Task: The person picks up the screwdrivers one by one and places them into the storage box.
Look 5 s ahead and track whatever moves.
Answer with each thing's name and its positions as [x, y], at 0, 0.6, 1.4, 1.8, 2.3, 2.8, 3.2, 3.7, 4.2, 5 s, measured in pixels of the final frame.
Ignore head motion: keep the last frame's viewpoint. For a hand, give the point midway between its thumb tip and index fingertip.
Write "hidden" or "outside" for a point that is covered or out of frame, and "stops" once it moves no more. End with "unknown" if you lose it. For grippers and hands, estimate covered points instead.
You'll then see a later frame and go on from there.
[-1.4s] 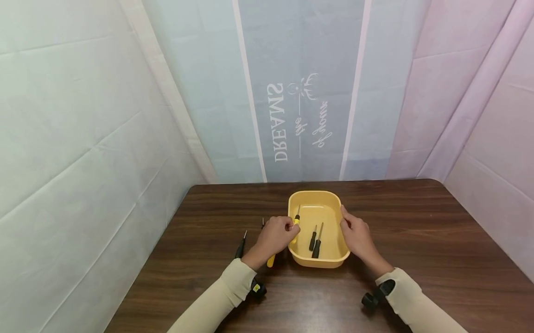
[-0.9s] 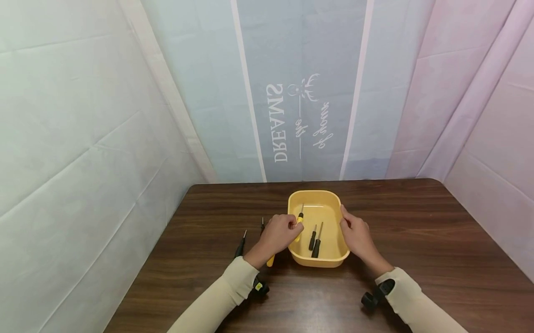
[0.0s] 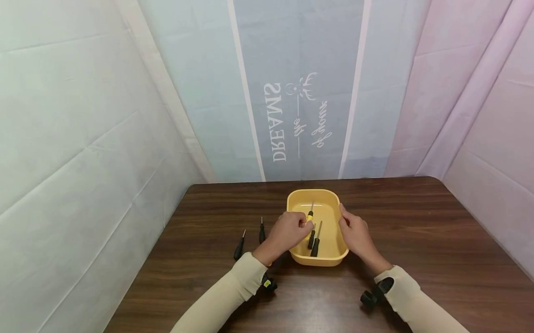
yellow-handled screwdriver: [310, 219] [315, 221] [321, 227] [321, 224] [321, 225] [320, 228] [320, 231] [321, 240] stops
left hand: [311, 229] [316, 230] [322, 237] [322, 233] [322, 233] [321, 234] [322, 238] [323, 249] [325, 256] [323, 249]

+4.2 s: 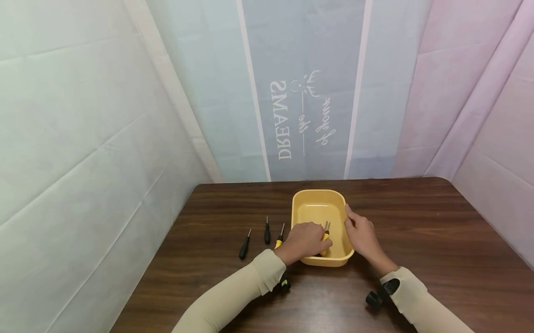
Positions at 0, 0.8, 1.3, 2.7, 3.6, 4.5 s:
yellow-handled screwdriver: [325, 238] [327, 237] [327, 237] [337, 242] stops
left hand: [327, 247] [324, 240] [324, 237] [325, 237] [321, 215] [304, 214]
right hand: [352, 212] [349, 205] stops

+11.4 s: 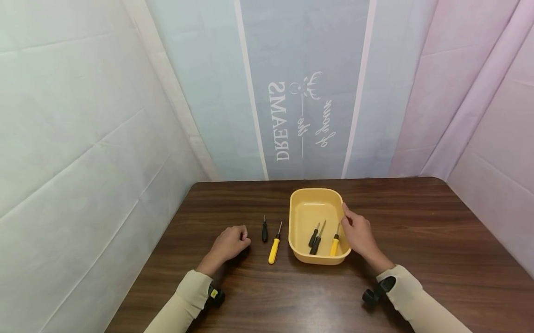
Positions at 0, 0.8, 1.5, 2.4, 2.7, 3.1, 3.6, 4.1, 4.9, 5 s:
black-handled screwdriver: [243, 238] [249, 238] [260, 229] [274, 223] [276, 222] [281, 223] [286, 221] [294, 224] [304, 233] [306, 234]
left hand: [249, 243] [256, 245] [265, 234] [281, 228] [283, 228] [287, 228] [292, 225] [299, 223] [310, 230] [312, 230]

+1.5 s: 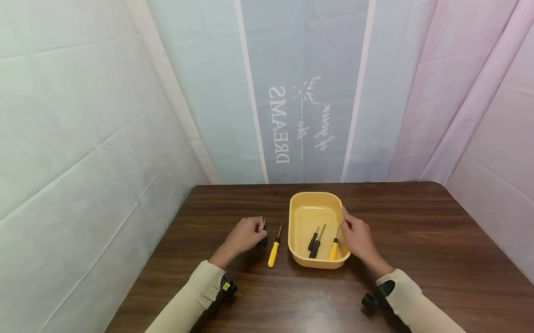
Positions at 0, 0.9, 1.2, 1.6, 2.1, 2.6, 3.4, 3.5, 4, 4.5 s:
black-handled screwdriver: [259, 229] [273, 222] [276, 222] [280, 223] [285, 221] [292, 224] [303, 234] [305, 234] [312, 238] [311, 235]
left hand: [264, 234] [280, 228] [282, 228] [286, 228] [291, 225] [297, 223] [308, 230] [310, 231] [318, 232] [317, 229]

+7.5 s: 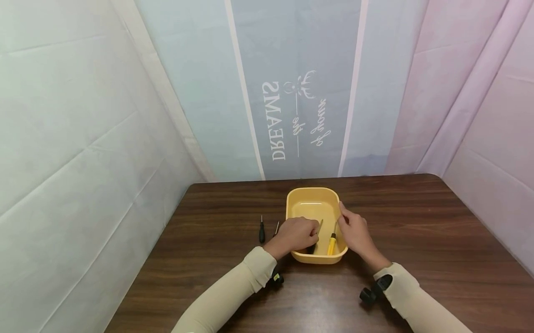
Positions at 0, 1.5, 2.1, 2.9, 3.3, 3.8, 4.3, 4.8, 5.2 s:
left hand: [317, 238] [319, 226] [316, 221] [304, 219] [299, 228] [289, 239] [281, 237] [276, 233] [270, 229]

